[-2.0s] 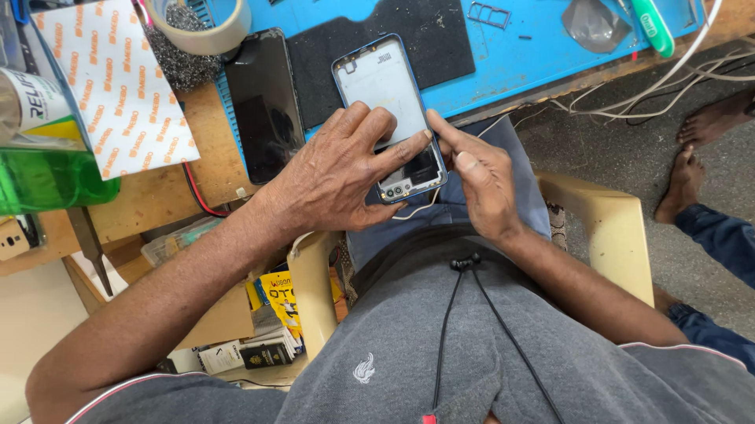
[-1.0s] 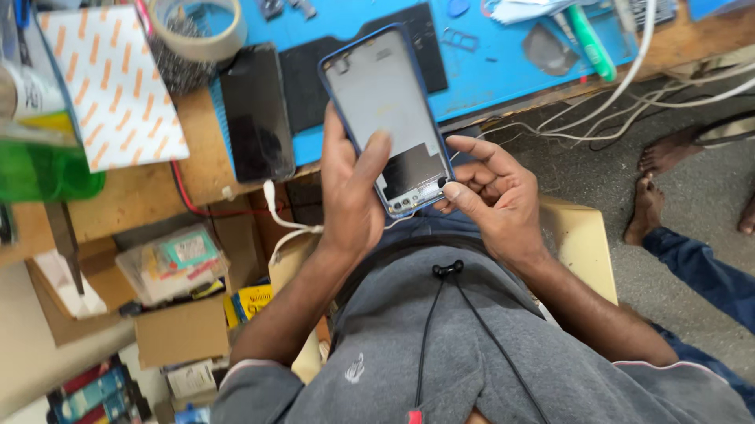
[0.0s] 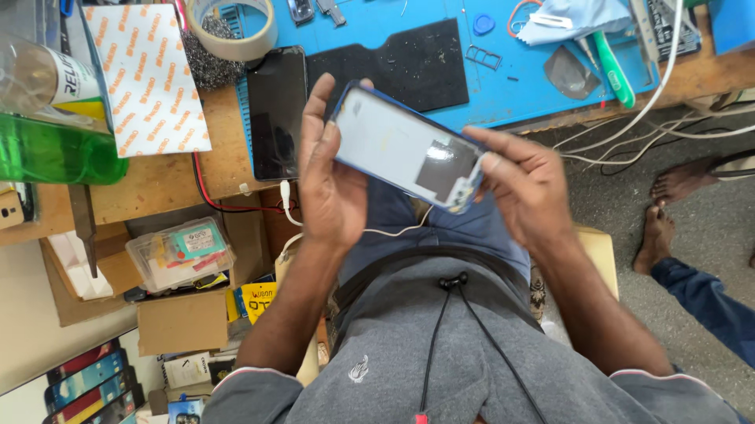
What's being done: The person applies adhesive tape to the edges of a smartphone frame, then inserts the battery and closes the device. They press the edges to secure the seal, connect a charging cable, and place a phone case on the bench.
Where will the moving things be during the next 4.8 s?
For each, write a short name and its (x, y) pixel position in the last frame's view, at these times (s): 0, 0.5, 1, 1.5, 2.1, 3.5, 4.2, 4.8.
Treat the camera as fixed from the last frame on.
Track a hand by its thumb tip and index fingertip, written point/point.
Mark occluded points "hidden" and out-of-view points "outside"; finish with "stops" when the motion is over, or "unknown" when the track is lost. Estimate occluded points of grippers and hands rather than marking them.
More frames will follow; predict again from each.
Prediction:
blue phone back cover: (407, 148) (427, 168) (433, 162) (423, 87) (406, 92) (418, 93) (381, 61) (382, 75)
smartphone body with black screen: (277, 113) (277, 113) (277, 113) (303, 99) (242, 147) (594, 132) (603, 127) (508, 91)
white charging cable: (383, 232) (383, 232) (383, 232) (383, 232) (335, 223) (361, 218) stops
left hand: (343, 133)/(340, 86) (419, 134)/(407, 116) (404, 119)/(406, 121) (334, 140)/(263, 76) (222, 180)/(237, 117) (386, 81)/(368, 64) (357, 87)/(351, 49) (315, 71)/(375, 28)
right hand: (483, 157)/(468, 128) (481, 112)/(461, 93) (476, 95)/(459, 76) (457, 13)/outside (342, 232)/(341, 199) (574, 176)/(574, 148) (679, 183)/(560, 111) (536, 84)/(504, 70)

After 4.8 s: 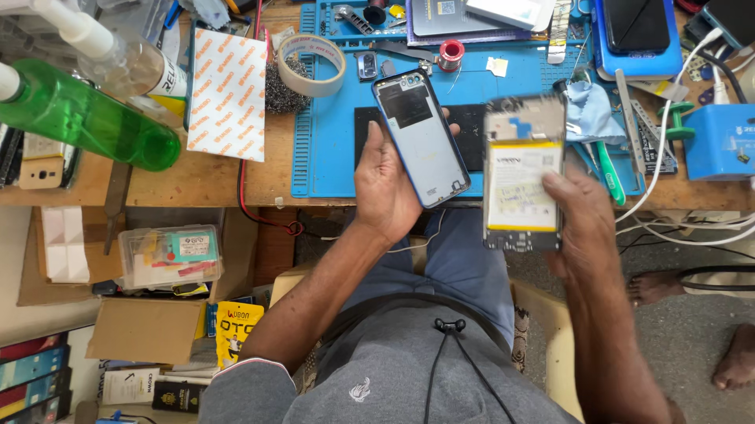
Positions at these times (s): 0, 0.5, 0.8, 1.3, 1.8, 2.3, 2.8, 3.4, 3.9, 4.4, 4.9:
blue phone back cover: (421, 138) (426, 143) (427, 142) (405, 114) (425, 131) (444, 135) (431, 136) (429, 130) (436, 133) (447, 91) (439, 88)
smartphone body with black screen: (524, 173) (464, 113) (454, 110) (422, 112) (430, 130) (452, 130) (445, 131) (432, 130) (432, 134) (444, 113) (434, 108)
left hand: (370, 123)/(426, 102) (378, 126)/(426, 111) (385, 124)/(428, 98) (405, 129)/(418, 93) (414, 147)/(410, 93) (447, 170)/(414, 75) (442, 131)/(402, 66) (426, 131)/(405, 74) (412, 104)/(404, 71) (423, 84)/(428, 71) (416, 81)/(423, 62)
right hand: (547, 173)/(521, 156) (479, 119)/(491, 101) (463, 123)/(477, 104) (422, 152)/(431, 98) (431, 148)/(440, 99) (462, 137)/(468, 89) (450, 144)/(463, 96) (435, 147)/(448, 97) (426, 155)/(449, 93) (483, 85)/(486, 68) (469, 88)/(473, 65)

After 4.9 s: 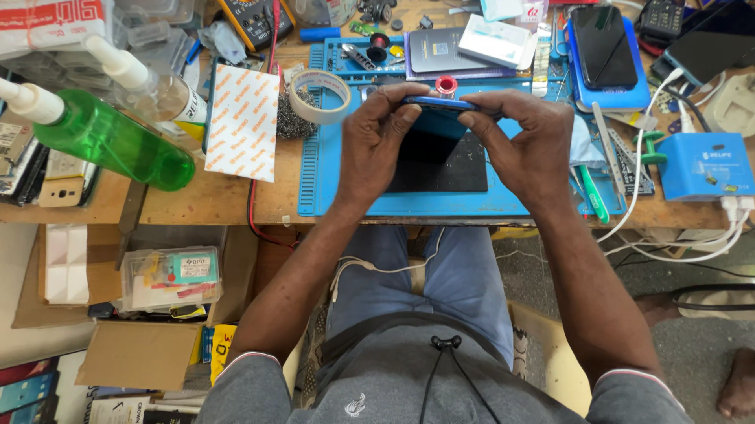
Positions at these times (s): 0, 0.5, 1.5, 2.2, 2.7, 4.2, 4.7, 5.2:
blue phone back cover: (436, 115) (426, 116) (433, 125) (425, 104) (419, 141) (451, 123) (410, 108) (409, 128)
smartphone body with black screen: (433, 132) (422, 125) (432, 136) (425, 112) (416, 155) (449, 132) (407, 109) (406, 129)
left hand: (417, 109)/(422, 93) (371, 113)/(370, 79) (409, 129)/(410, 112) (394, 101)/(394, 87) (410, 139)/(413, 128) (431, 131)/(431, 117) (396, 92)/(393, 76) (382, 104)/(380, 89)
right hand: (463, 115)/(467, 96) (454, 140)/(460, 116) (459, 139)/(468, 120) (446, 130)/(458, 82) (429, 150)/(433, 135) (472, 143)/(489, 108) (433, 134)/(457, 82) (429, 140)/(435, 109)

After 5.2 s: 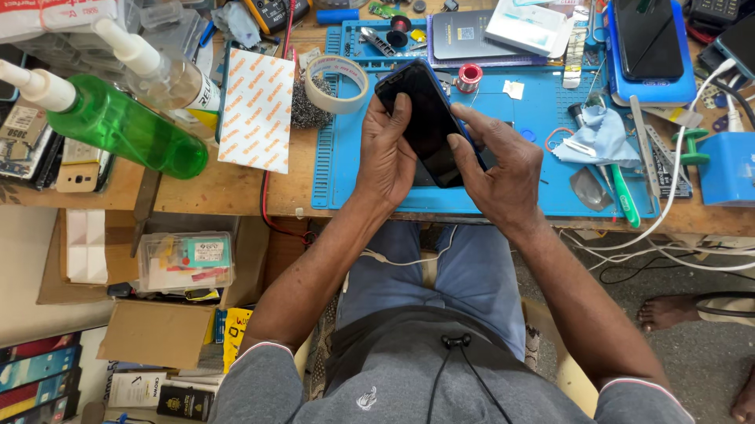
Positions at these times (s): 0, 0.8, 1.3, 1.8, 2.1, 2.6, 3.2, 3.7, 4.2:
blue phone back cover: (429, 122) (446, 123) (462, 119) (457, 142) (447, 147) (447, 148) (448, 145) (441, 144) (422, 141)
smartphone body with black screen: (426, 124) (445, 123) (462, 119) (457, 142) (447, 147) (447, 148) (448, 145) (441, 144) (422, 141)
small strip of clear tape: hidden hidden hidden hidden hidden (471, 140) (477, 140) (555, 197) (590, 242)
left hand: (402, 96)/(400, 80) (405, 85)/(430, 74) (412, 84)/(444, 70) (430, 124)/(436, 88) (422, 123)/(421, 87) (429, 130)/(416, 82) (439, 129)/(415, 74) (424, 115)/(420, 76) (408, 123)/(408, 92)
right hand: (451, 137)/(459, 104) (473, 134)/(493, 95) (487, 128)/(503, 92) (472, 143)/(467, 136) (480, 132)/(468, 130) (479, 133)/(476, 136) (486, 136)/(483, 140) (583, 190)/(565, 196) (601, 244)/(590, 246)

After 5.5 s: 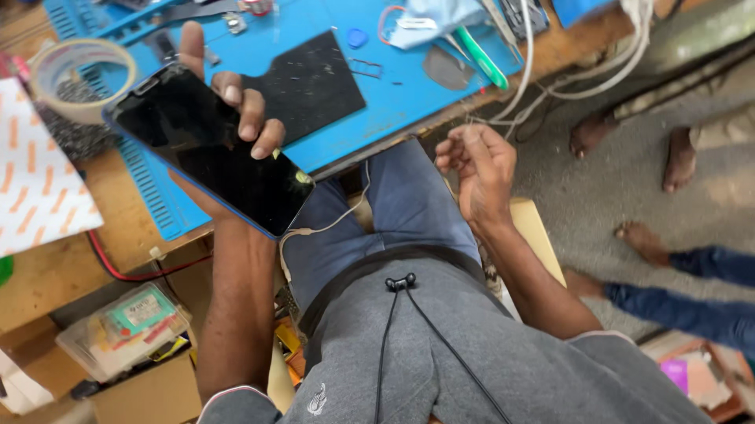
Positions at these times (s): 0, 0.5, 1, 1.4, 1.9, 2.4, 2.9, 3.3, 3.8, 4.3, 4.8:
blue phone back cover: (206, 155) (225, 160) (230, 160) (249, 154) (280, 136) (306, 125) (322, 136) (320, 139) (288, 103) (273, 91) (262, 92)
smartphone body with black screen: (210, 151) (228, 156) (233, 156) (252, 149) (291, 130) (311, 121) (327, 134) (324, 137) (293, 113) (284, 105) (276, 106)
left hand: (157, 117)/(195, 42) (183, 108)/(217, 45) (189, 108)/(226, 56) (212, 123)/(252, 57) (202, 88)/(250, 45) (229, 84)/(277, 30) (264, 128)/(291, 68) (263, 135)/(288, 74) (282, 123)/(292, 83) (276, 111)/(250, 84) (277, 110)/(253, 85)
right hand: (468, 132)/(454, 138) (466, 113)/(459, 119) (478, 127)/(479, 121) (500, 134)/(496, 118) (524, 124)/(515, 151) (406, 176)/(387, 164) (390, 183)/(376, 172) (386, 186)/(372, 177) (391, 134)/(388, 100) (307, 93)/(300, 69) (306, 95)/(287, 79)

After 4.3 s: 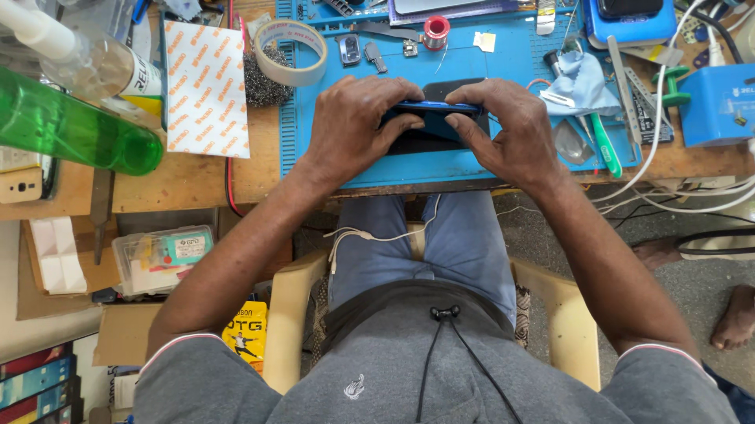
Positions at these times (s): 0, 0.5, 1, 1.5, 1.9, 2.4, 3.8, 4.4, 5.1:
blue phone back cover: (427, 108) (418, 106) (433, 107) (433, 106) (433, 106) (430, 105) (409, 99) (406, 110) (369, 99)
smartphone body with black screen: (429, 122) (423, 120) (431, 121) (432, 120) (432, 120) (431, 121) (404, 99) (402, 110) (363, 98)
left hand: (422, 124)/(414, 97) (423, 124)/(417, 98) (419, 123)/(421, 103) (418, 121)/(423, 103) (418, 123)/(420, 105) (419, 122)/(420, 100) (395, 81)/(387, 55) (396, 98)/(385, 70) (354, 107)/(337, 54)
right hand: (450, 120)/(456, 100) (449, 121)/(441, 104) (448, 120)/(449, 100) (447, 121)/(449, 98) (449, 121)/(450, 100) (448, 122)/(444, 103) (430, 127)/(450, 78) (424, 124)/(427, 84) (502, 131)/(512, 121)

